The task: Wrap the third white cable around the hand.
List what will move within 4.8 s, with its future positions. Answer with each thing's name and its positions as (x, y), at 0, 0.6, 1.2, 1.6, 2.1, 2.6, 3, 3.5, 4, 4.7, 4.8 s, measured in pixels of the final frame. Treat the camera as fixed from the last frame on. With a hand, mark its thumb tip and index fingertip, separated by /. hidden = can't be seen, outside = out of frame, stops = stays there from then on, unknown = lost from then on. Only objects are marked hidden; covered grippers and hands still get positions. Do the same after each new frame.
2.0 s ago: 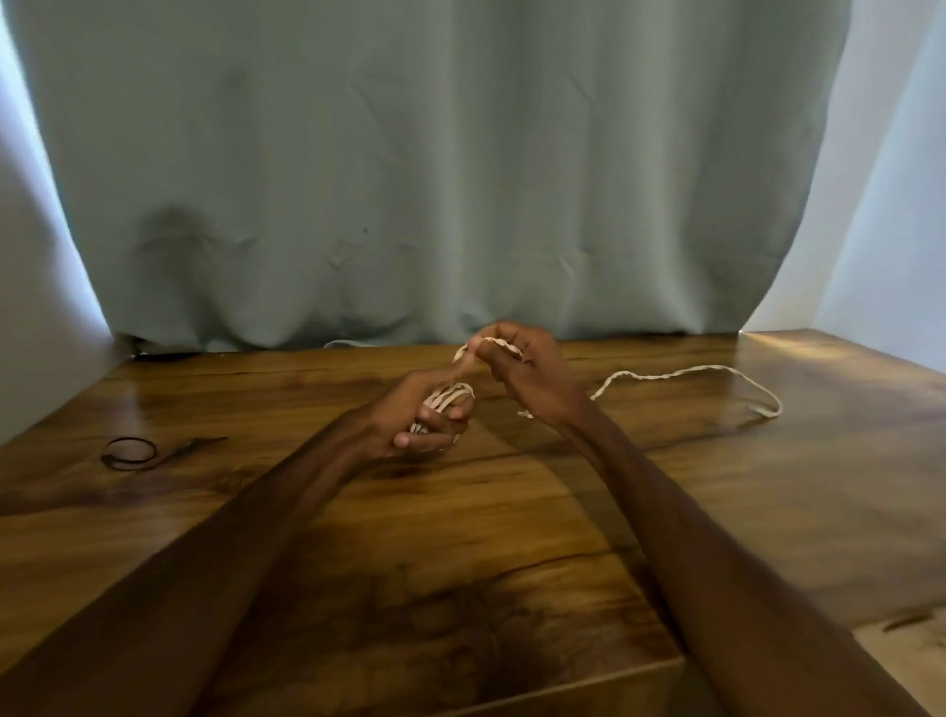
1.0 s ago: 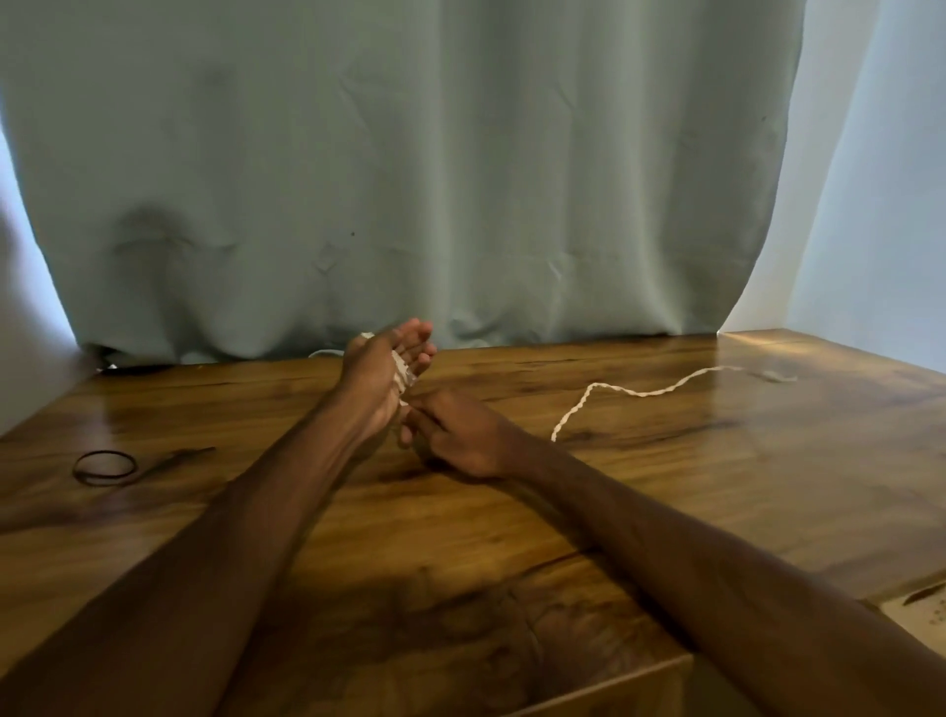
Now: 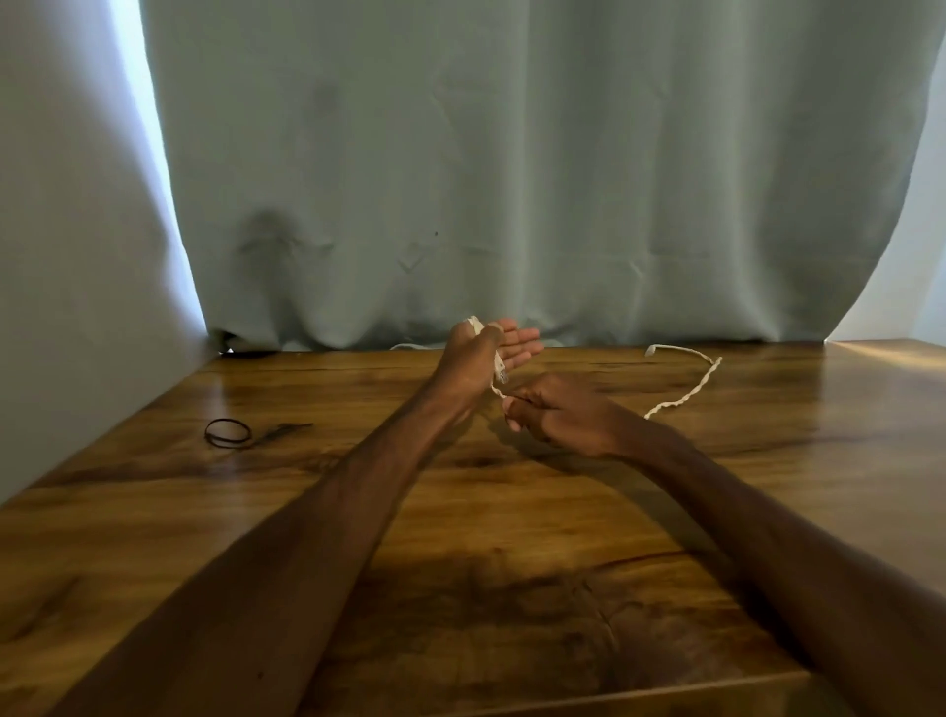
white twisted cable: (497, 362) (515, 375) (492, 353) (461, 330) (504, 361) (550, 371) (505, 352) (427, 330) (473, 366) (532, 382) (522, 356)
left hand: (496, 336)/(515, 329) (533, 324)/(549, 408) (505, 325)/(535, 319) (474, 334)/(485, 340) (518, 363)/(532, 390) (563, 327)/(580, 385) (531, 315)/(561, 322) (448, 341)/(450, 339) (478, 371)/(489, 390) (551, 338)/(586, 356) (539, 321)/(573, 330)
right hand: (506, 401)/(516, 434) (548, 339)/(544, 341) (508, 397)/(501, 406) (493, 415)/(495, 434) (539, 359)/(531, 374) (563, 334)/(546, 338) (524, 382)/(520, 408) (497, 411)/(493, 438) (553, 333)/(546, 353) (543, 395)/(532, 395) (534, 406)/(536, 414)

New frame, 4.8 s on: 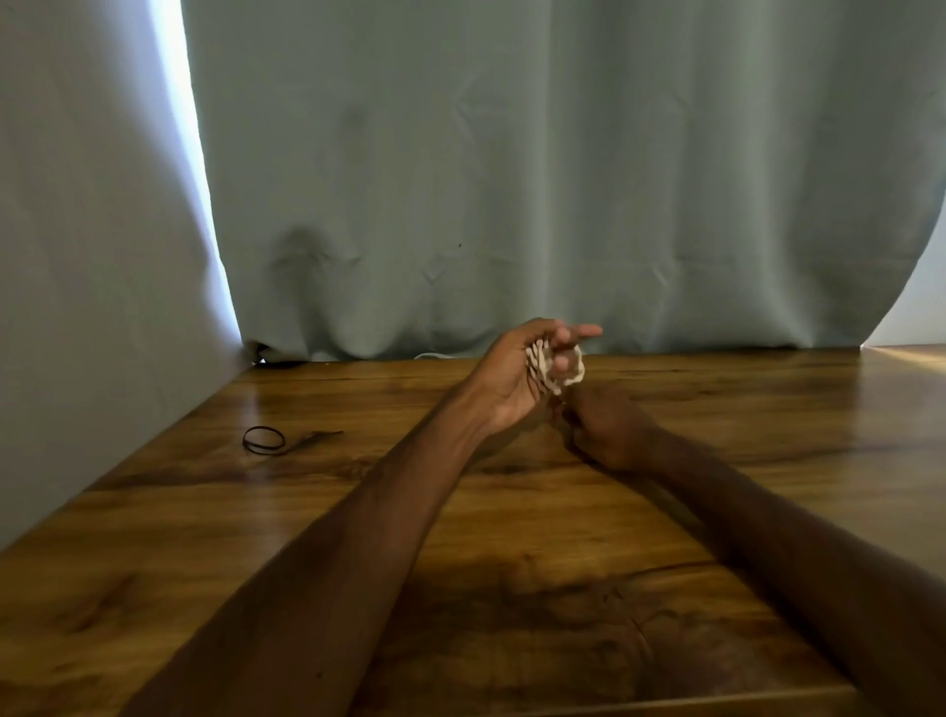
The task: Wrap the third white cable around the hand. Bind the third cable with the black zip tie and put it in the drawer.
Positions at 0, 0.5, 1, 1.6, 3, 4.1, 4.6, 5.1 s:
white twisted cable: (547, 365) (488, 344) (536, 401) (565, 396) (563, 438) (597, 398) (593, 404) (526, 371)
left hand: (564, 330)/(598, 338) (507, 355)/(521, 363) (545, 324)/(550, 403) (570, 336)/(588, 398) (545, 346)/(558, 375) (589, 369)/(626, 399) (583, 376)/(592, 383) (501, 336)/(511, 360)
right hand: (559, 414)/(561, 422) (517, 422)/(527, 418) (546, 378)/(547, 372) (575, 344)/(562, 381) (586, 337)/(573, 384) (615, 342)/(617, 372) (608, 343)/(602, 379) (587, 333)/(543, 373)

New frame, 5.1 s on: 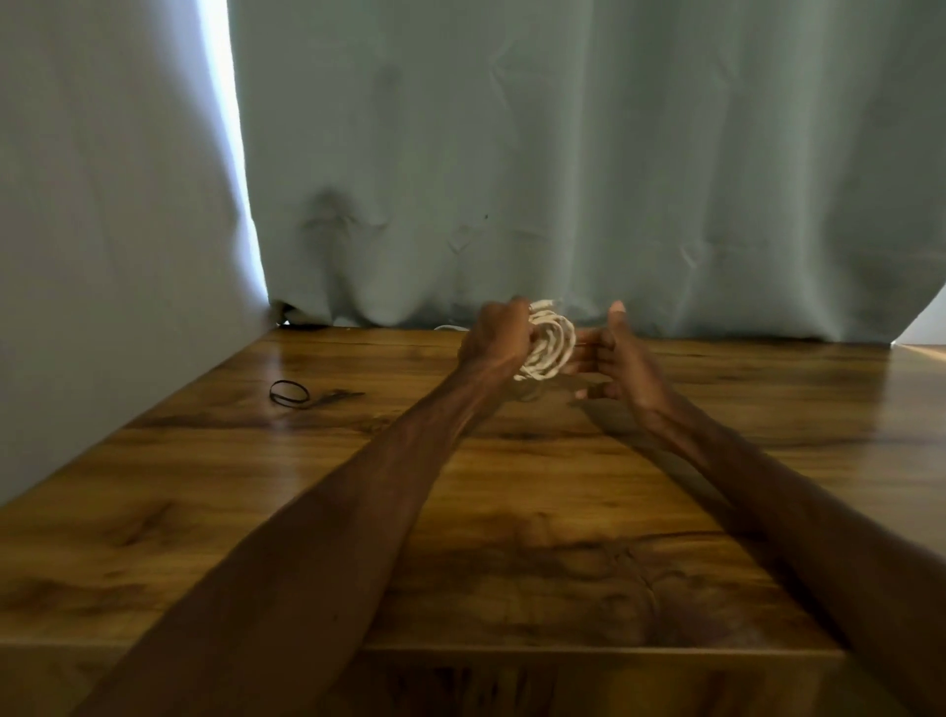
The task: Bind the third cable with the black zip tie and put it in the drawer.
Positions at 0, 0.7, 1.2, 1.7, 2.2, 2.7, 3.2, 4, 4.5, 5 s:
white twisted cable: (547, 342) (298, 307) (354, 332) (358, 333) (377, 344) (396, 357) (420, 375) (412, 369) (406, 360) (433, 347)
black zip tie: (290, 392) (273, 390) (402, 389) (420, 399) (407, 383) (412, 366) (428, 365) (436, 367) (421, 373) (419, 375)
left hand: (525, 305)/(533, 330) (271, 287)/(293, 299) (324, 303)/(328, 321) (327, 308)/(332, 321) (353, 308)/(356, 330) (374, 328)/(385, 342) (410, 302)/(424, 347) (428, 337)/(431, 365) (406, 312)/(400, 350) (399, 308)/(401, 330)
right hand: (612, 307)/(564, 344) (294, 403)/(292, 395) (430, 395)/(406, 381) (445, 397)/(402, 393) (399, 397)/(407, 398) (410, 367)/(417, 360) (429, 363)/(433, 360) (455, 366)/(434, 360) (430, 385)/(422, 386) (422, 377)/(424, 384)

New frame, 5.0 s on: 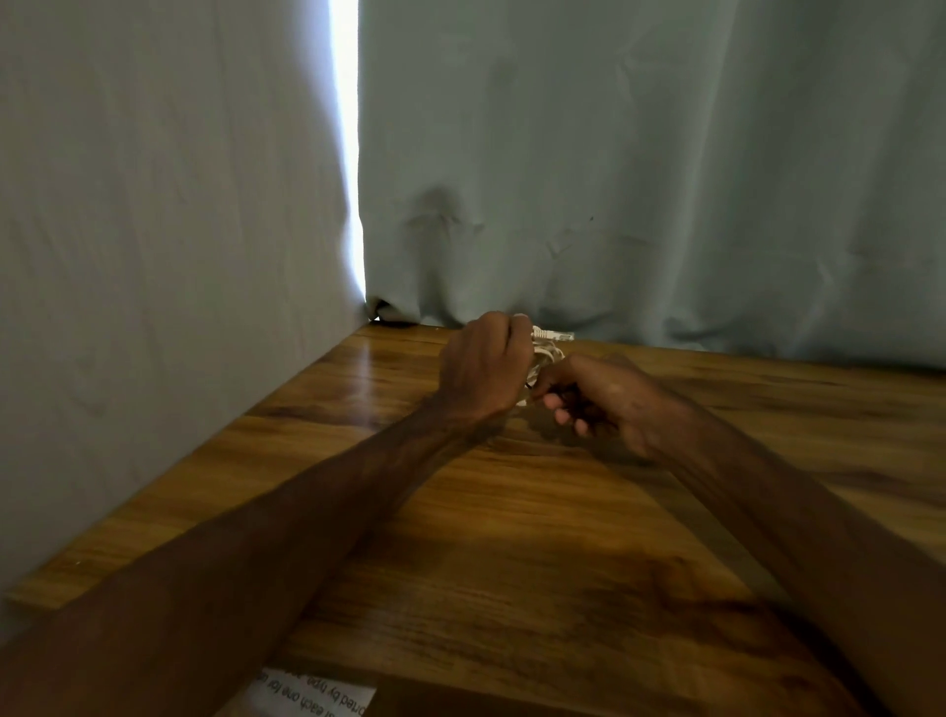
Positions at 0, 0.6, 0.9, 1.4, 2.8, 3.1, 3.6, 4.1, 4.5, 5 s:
white twisted cable: (544, 358) (547, 333) (546, 332) (543, 342) (597, 388) (581, 394) (572, 397) (570, 393) (555, 377) (553, 366)
black zip tie: (534, 387) (564, 403) (552, 416) (537, 393) (589, 353) (577, 353) (568, 364) (568, 355) (549, 348) (537, 336)
left hand: (513, 314)/(509, 337) (519, 305)/(523, 327) (519, 300)/(519, 317) (538, 314)/(526, 317) (595, 335)/(587, 356) (584, 336)/(581, 369) (557, 344)/(561, 347) (567, 334)/(562, 369) (539, 318)/(539, 354) (520, 347)/(529, 353)
right hand: (536, 389)/(537, 397) (533, 353)/(521, 353) (539, 360)/(521, 350) (542, 366)/(530, 357) (589, 346)/(574, 335) (575, 341)/(570, 342) (576, 347)/(564, 340) (575, 355)/(563, 346) (586, 357)/(547, 337) (542, 376)/(545, 334)

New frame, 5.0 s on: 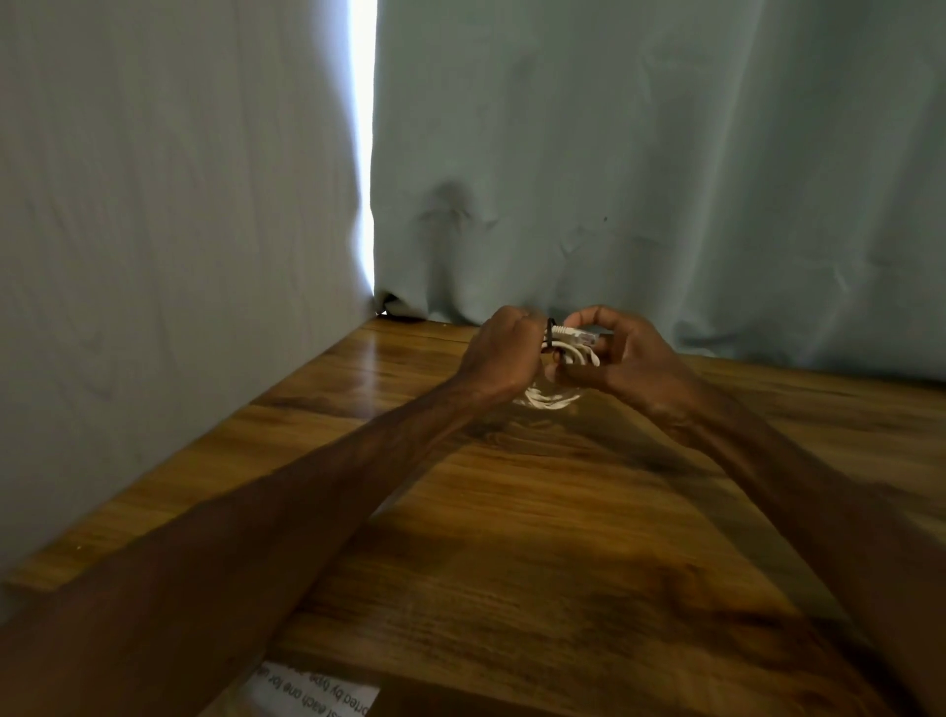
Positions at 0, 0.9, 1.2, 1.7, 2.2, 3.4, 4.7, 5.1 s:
white twisted cable: (563, 365) (532, 385) (538, 380) (570, 407) (562, 404) (572, 376) stops
black zip tie: (548, 334) (541, 336) (539, 337) (582, 337) (567, 345) (587, 311) stops
left hand: (530, 345)/(540, 351) (509, 338)/(509, 339) (518, 324)/(519, 353) (569, 345)/(576, 379) (553, 337)/(558, 375) (565, 307)/(556, 339) (559, 303)/(560, 312) (563, 305)/(563, 309)
right hand: (554, 375)/(557, 332) (530, 352)/(526, 340) (544, 341)/(541, 333) (582, 303)/(587, 311) (572, 345)/(565, 336) (583, 310)/(591, 310) (579, 318)/(578, 322) (586, 303)/(592, 309)

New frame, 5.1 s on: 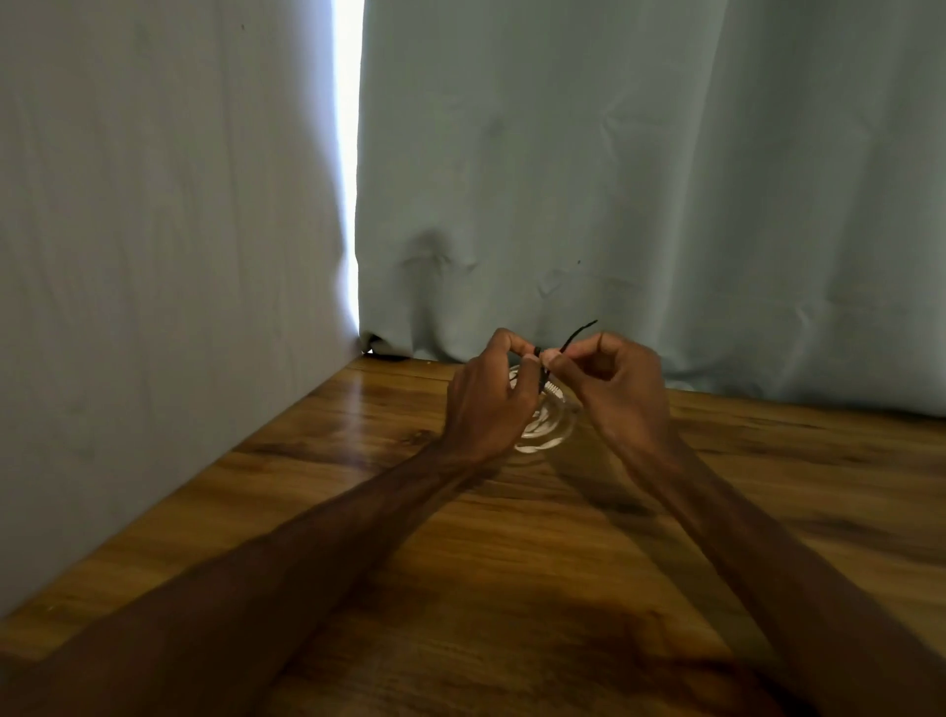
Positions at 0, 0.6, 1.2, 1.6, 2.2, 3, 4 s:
white twisted cable: (541, 417) (568, 435) (580, 453) (564, 440) (506, 401) (515, 385) (555, 439)
black zip tie: (550, 364) (562, 372) (578, 376) (552, 383) (513, 393) (505, 374) (548, 392)
left hand: (533, 352)/(533, 356) (553, 371)/(552, 379) (571, 383)/(569, 386) (557, 371)/(554, 388) (494, 344)/(492, 372) (493, 343)/(498, 365) (537, 374)/(541, 389)
right hand: (552, 352)/(558, 357) (564, 349)/(574, 351) (566, 401)/(557, 401) (552, 395)/(542, 412) (526, 397)/(507, 408) (507, 393)/(501, 421) (558, 375)/(552, 370)

